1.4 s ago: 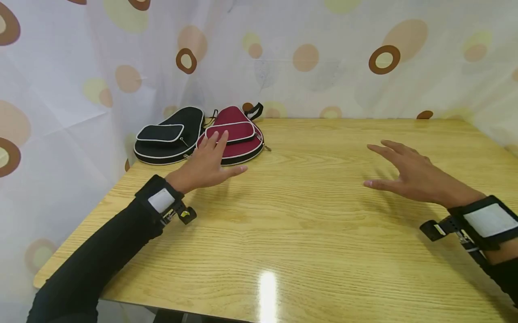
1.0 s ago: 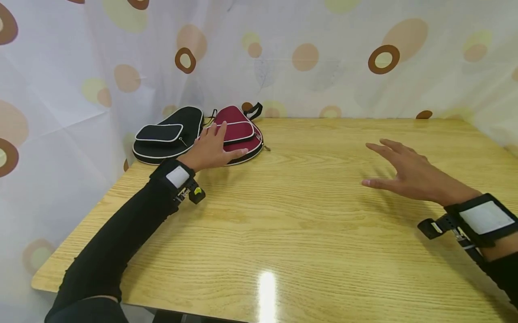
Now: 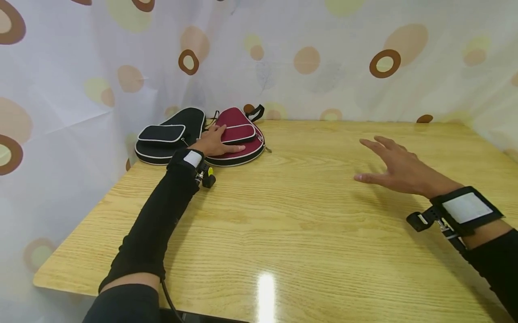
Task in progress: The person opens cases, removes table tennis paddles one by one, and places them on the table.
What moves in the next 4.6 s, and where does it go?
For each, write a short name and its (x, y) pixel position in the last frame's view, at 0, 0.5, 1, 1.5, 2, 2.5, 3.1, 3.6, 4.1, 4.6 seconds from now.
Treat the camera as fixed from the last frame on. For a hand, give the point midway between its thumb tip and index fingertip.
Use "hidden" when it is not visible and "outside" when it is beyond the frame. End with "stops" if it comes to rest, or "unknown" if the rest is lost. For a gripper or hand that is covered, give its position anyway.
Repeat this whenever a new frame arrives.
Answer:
red table tennis paddle case: (236, 137) (236, 137) (250, 138) (261, 138) (271, 139) (281, 140) (289, 140) (292, 141) (297, 140) (303, 141)
left hand: (239, 137) (240, 137) (253, 139) (265, 139) unknown
right hand: (360, 160) (346, 159) (332, 157) (319, 156) (309, 154) (301, 154) (297, 157) (300, 161) (306, 161) (311, 161)

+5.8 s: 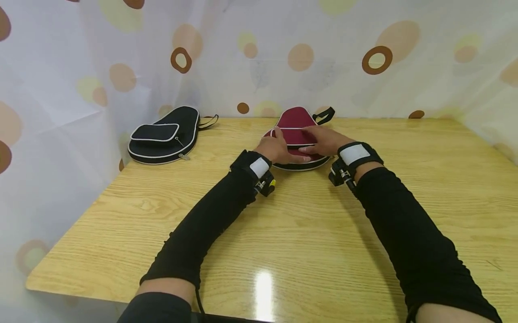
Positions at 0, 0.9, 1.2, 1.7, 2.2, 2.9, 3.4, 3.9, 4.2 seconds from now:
red table tennis paddle case: (297, 138) (300, 139) (302, 139) (305, 141) (306, 142) (307, 143) (311, 145) stops
right hand: (306, 142) (310, 141) (312, 142) (314, 146) (311, 147) (311, 149) (307, 149) (304, 152) (304, 153)

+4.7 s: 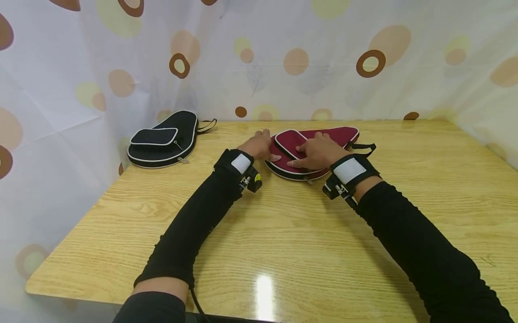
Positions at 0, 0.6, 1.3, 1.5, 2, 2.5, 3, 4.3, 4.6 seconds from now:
left hand: (280, 145) (284, 156) (291, 160) (288, 162) (283, 159) (281, 156) (279, 157) (271, 174) (271, 173)
right hand: (298, 156) (302, 165) (301, 167) (299, 167) (295, 165) (290, 156) stops

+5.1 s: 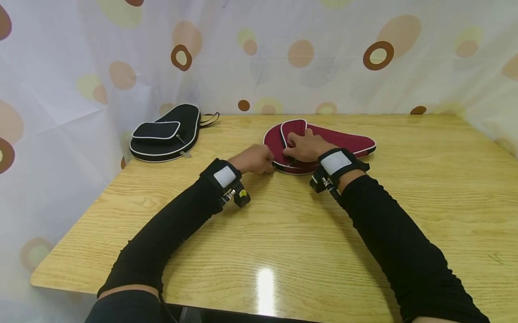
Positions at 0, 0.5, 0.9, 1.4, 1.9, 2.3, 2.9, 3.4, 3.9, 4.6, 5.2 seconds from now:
right hand: (294, 151) (296, 152) (298, 153) (299, 154) (300, 154) (297, 152) (296, 149) (300, 151) (305, 153) (298, 145) (301, 142)

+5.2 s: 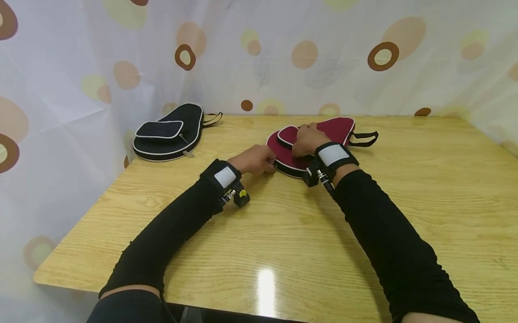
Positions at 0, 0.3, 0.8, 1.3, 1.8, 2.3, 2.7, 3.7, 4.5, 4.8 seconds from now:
right hand: (304, 143) (303, 144) (304, 143) (308, 148) (309, 151) (301, 152) (302, 152) (308, 152) (301, 152) (293, 147)

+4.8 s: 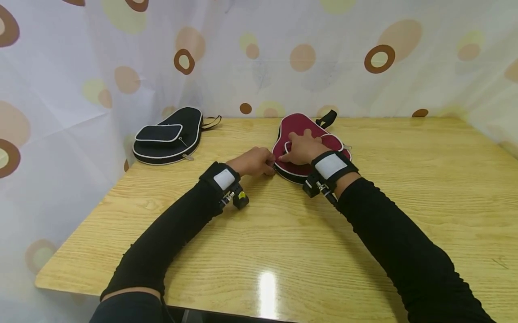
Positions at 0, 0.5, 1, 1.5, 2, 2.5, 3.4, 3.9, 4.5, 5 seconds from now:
left hand: (277, 171) (276, 171) (277, 170) (277, 170) (278, 171) (278, 171) (286, 171) stops
right hand: (291, 149) (292, 154) (295, 157) (298, 161) (297, 158) (299, 145) (312, 155) (316, 158) (320, 155) (323, 151)

